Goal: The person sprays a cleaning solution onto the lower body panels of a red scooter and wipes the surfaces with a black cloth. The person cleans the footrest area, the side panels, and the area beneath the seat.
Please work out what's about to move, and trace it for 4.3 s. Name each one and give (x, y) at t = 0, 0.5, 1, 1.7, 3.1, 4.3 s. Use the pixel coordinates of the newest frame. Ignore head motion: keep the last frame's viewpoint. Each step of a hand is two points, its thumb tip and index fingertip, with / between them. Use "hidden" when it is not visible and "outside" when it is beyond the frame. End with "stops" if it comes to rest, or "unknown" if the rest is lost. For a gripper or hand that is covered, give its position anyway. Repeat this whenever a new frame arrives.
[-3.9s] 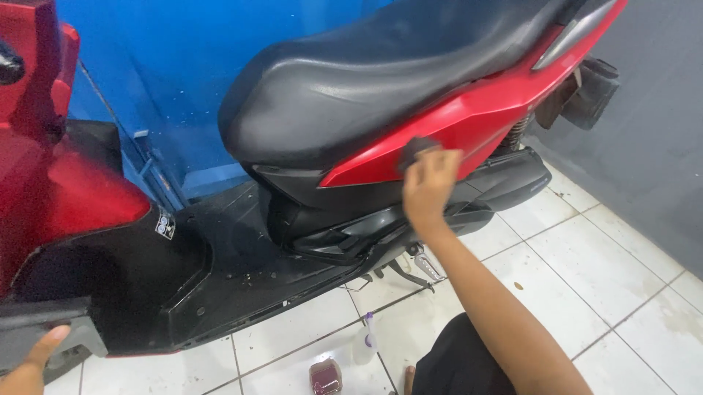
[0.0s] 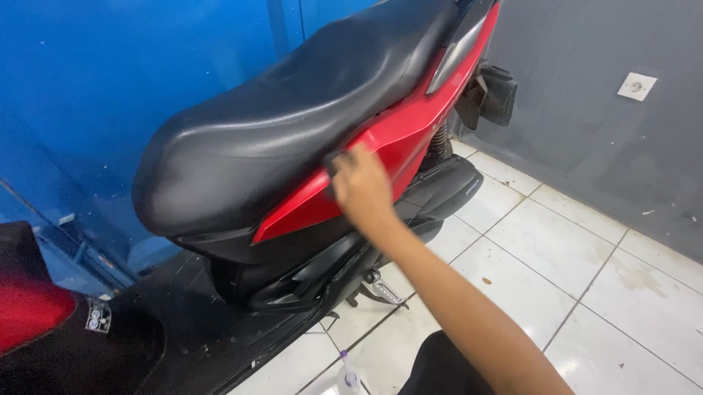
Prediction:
small black wiping cloth: (334, 165) (355, 150) (309, 198) (277, 234) (263, 253) (314, 234)
right hand: (341, 171)/(339, 167) (364, 153)/(365, 154) (319, 204)/(322, 204) (278, 237)/(292, 249) (271, 254)/(269, 255) (321, 233)/(314, 233)

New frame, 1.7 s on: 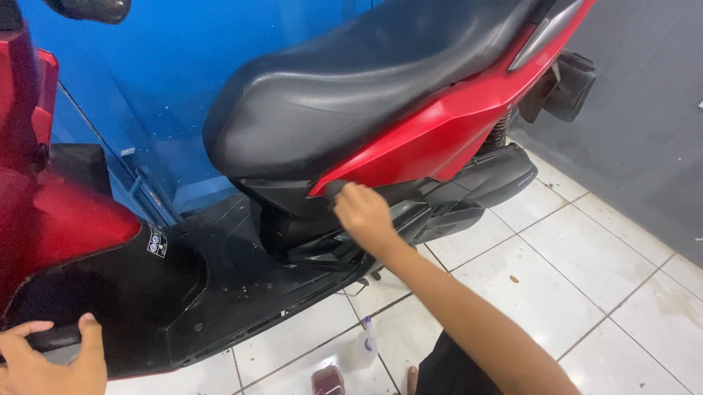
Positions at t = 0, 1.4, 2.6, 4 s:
small black wiping cloth: (334, 191) (317, 207) (367, 198) (328, 203)
right hand: (335, 194)/(346, 209) (325, 210)/(322, 210) (374, 198)/(368, 198) (330, 205)/(332, 205)

